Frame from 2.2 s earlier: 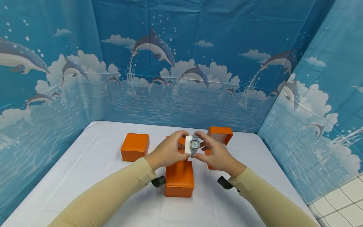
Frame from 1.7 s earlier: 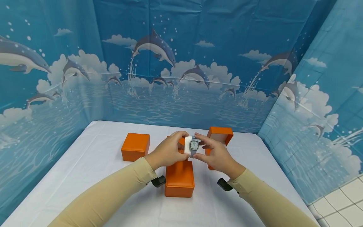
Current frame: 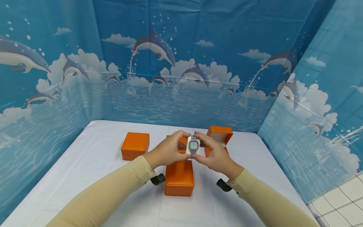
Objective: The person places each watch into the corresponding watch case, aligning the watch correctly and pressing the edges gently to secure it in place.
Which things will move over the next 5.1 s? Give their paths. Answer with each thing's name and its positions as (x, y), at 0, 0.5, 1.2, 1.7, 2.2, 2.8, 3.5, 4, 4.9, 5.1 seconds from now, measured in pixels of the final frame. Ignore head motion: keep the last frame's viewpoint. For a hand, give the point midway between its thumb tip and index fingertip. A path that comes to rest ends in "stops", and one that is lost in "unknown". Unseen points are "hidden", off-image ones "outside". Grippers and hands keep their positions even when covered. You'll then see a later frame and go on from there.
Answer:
silver watch on white cushion: (193, 146) (193, 147) (194, 147) (195, 147) (197, 147) (198, 146) (199, 146) (205, 145) (218, 148) (220, 149)
left hand: (196, 146) (196, 146) (197, 146) (198, 146) (199, 146) (200, 145) (202, 146) (208, 144) (220, 148) (223, 151)
right hand: (198, 145) (197, 146) (198, 147) (199, 147) (201, 147) (202, 146) (205, 144) (213, 145) (225, 148) (227, 149)

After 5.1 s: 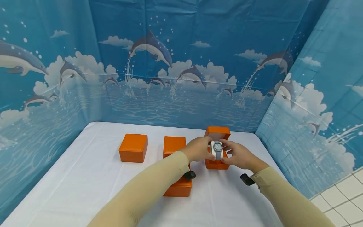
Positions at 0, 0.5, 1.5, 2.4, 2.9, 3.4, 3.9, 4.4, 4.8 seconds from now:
left hand: (220, 151) (223, 154) (223, 156) (221, 158) stops
right hand: (224, 149) (226, 152) (226, 154) stops

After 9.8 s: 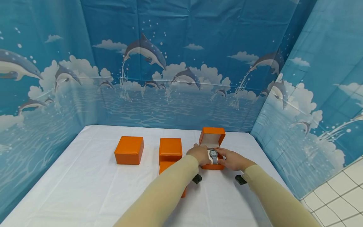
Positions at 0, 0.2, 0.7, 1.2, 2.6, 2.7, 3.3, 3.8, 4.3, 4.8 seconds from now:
left hand: (214, 157) (212, 154) (210, 129) (212, 128) (212, 133) (212, 134) (212, 138) (213, 142) (213, 146) (213, 149)
right hand: (221, 155) (223, 152) (230, 127) (227, 128) (228, 132) (228, 133) (228, 137) (228, 141) (228, 146) (229, 149)

